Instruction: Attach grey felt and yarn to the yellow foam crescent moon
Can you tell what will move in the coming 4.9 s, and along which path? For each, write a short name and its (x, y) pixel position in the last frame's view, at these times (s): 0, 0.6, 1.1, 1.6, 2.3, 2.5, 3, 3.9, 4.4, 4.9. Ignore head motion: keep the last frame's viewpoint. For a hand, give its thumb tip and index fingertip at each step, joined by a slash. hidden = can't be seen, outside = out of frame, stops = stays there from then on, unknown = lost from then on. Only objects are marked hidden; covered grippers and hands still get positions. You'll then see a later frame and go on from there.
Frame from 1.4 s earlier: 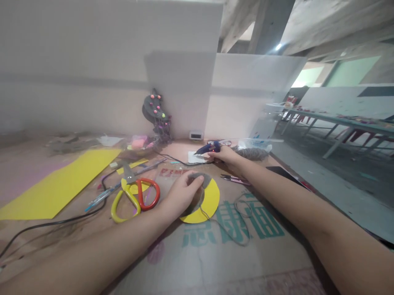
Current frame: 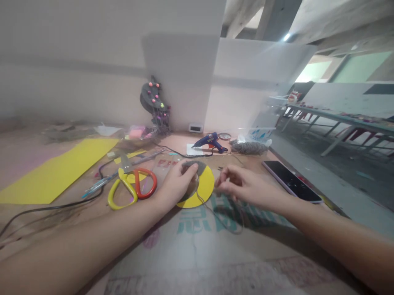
yellow foam crescent moon: (206, 184) (205, 187) hidden hidden (209, 196) (209, 199) (210, 201) (213, 208) (214, 190) (215, 188)
grey yarn strand: (215, 212) (218, 182) (213, 182) (211, 193) (216, 188) (216, 186) (217, 183) (219, 181) (221, 170) (221, 170)
right hand: (217, 184)/(222, 183) (224, 182)/(223, 184) (221, 178)/(218, 164) (216, 192)/(214, 194) (221, 186)/(220, 189) (220, 185)/(219, 189) (222, 181)/(220, 184) (222, 177)/(220, 180) (226, 169)/(222, 167) (227, 169)/(228, 173)

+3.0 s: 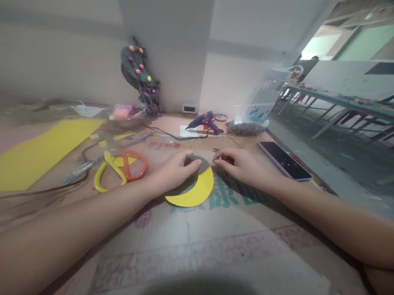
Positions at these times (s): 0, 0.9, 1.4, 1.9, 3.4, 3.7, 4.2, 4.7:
yellow foam crescent moon: (204, 182) (207, 188) (209, 171) (209, 169) (209, 168) (208, 168) (214, 168) (217, 170)
grey yarn strand: (212, 164) (214, 162) (217, 149) (217, 148) (220, 149) (219, 155) hidden hidden
left hand: (201, 162)/(199, 169) (205, 166)/(201, 173) (198, 147)/(197, 162) (196, 144)/(196, 161) (194, 145)/(193, 161) (196, 145)/(193, 161) (202, 154)/(198, 160) (204, 160)/(202, 166)
right hand: (217, 161)/(215, 165) (217, 158)/(215, 161) (222, 149)/(218, 148) (223, 150)/(223, 154) (222, 150)/(221, 156) (213, 163)/(215, 170) stops

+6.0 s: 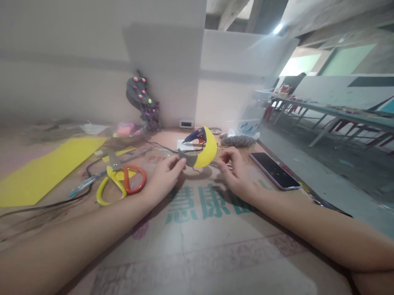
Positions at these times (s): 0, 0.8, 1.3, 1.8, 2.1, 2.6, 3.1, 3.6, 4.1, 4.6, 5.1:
blue hot glue gun: (197, 134) (197, 134) (197, 134) (197, 134) (197, 134) (198, 133) (200, 133) (236, 128) (224, 160) (217, 165) (215, 166)
yellow foam crescent moon: (207, 154) (195, 148) (197, 149) (202, 154) (208, 162) (210, 165) (209, 166) (200, 161) (199, 160) (201, 156) (198, 155)
grey yarn strand: (217, 162) (201, 186) (230, 159) (228, 176) (228, 176) (228, 176) hidden hidden hidden hidden hidden
left hand: (186, 160)/(183, 169) (179, 154)/(178, 163) (179, 153)/(178, 164) (184, 155)/(181, 165) (190, 161)/(185, 168) (190, 162)/(186, 171) (190, 162)/(187, 171) (184, 159)/(179, 167) stops
right hand: (217, 162)/(219, 160) (205, 185)/(202, 188) (248, 158)/(246, 158) (249, 151)/(245, 149) (241, 161)/(233, 155) (208, 138)/(207, 132) (201, 138)/(202, 140) (227, 143)/(226, 144) (217, 167)/(217, 170) (214, 172)/(216, 174) (212, 173)/(213, 171)

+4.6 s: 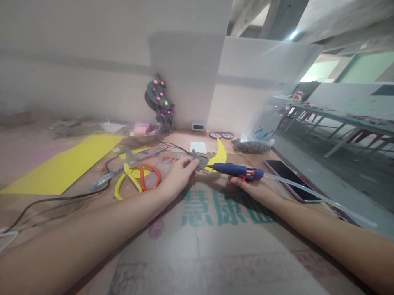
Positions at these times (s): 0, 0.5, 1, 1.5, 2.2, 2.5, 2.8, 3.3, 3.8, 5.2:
blue hot glue gun: (237, 170) (235, 171) (235, 172) (235, 173) (237, 172) (236, 173) (236, 173) (238, 171) (239, 168) (255, 144)
right hand: (230, 177)/(232, 180) (228, 178)/(228, 175) (226, 179)/(228, 177) (226, 179)/(227, 176) (227, 179)/(230, 177) (227, 180)/(228, 177) (227, 178)/(228, 176) (228, 177)/(232, 173) (230, 173)/(233, 171) (250, 149)/(245, 160)

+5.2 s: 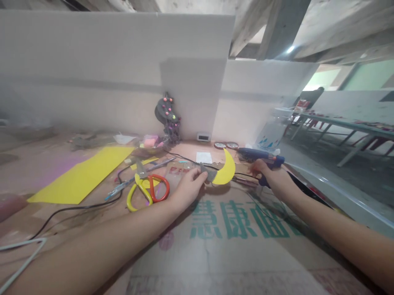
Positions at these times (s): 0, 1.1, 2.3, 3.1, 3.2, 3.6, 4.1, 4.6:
blue hot glue gun: (260, 157) (217, 150) stops
yellow foam crescent moon: (225, 173) (228, 177) (226, 187) (234, 191) (234, 191) (236, 192) (236, 197) (235, 201)
grey yarn strand: hidden hidden (228, 190) (231, 185) (232, 181) (233, 186) (231, 190) (226, 189)
left hand: (209, 172)/(206, 181) (211, 175)/(208, 183) (220, 188)/(219, 189) (226, 197)/(219, 194) (226, 197)/(219, 194) (227, 198)/(220, 195) (223, 193)/(224, 192) unknown
right hand: (256, 160)/(251, 171) (220, 159)/(223, 157) (233, 183)/(233, 192) (234, 175)/(237, 181) (234, 176)/(237, 180) (237, 182)/(236, 183) (236, 184)/(235, 188) (231, 188)/(230, 192)

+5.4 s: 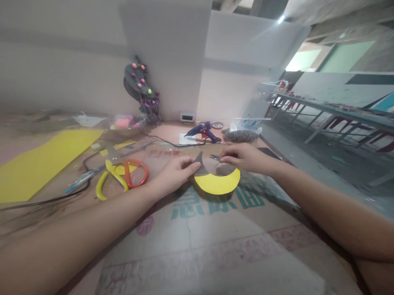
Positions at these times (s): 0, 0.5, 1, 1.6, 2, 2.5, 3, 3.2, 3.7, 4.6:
yellow foam crescent moon: (215, 184) (215, 176) (215, 179) (216, 179) (215, 177) (223, 186) (227, 185) (226, 185) (225, 187) (219, 192)
grey yarn strand: (217, 163) (211, 156) (207, 167) (207, 168) (205, 165) (209, 169) stops
left hand: (204, 165)/(202, 171) (200, 159)/(197, 167) (200, 162)/(197, 169) (200, 162)/(197, 169) (199, 162)/(198, 158) (201, 171)/(206, 170) (204, 177)/(211, 168) (204, 177)/(211, 169) (194, 155)/(197, 151) (203, 167)/(197, 176)
right hand: (219, 160)/(220, 163) (222, 148)/(217, 149) (207, 168)/(205, 169) (207, 169)/(209, 171) (209, 164)/(207, 168) (207, 173)/(211, 175) (211, 171)/(215, 173) (211, 172)/(215, 173) (211, 171)/(215, 174) (209, 166)/(209, 173)

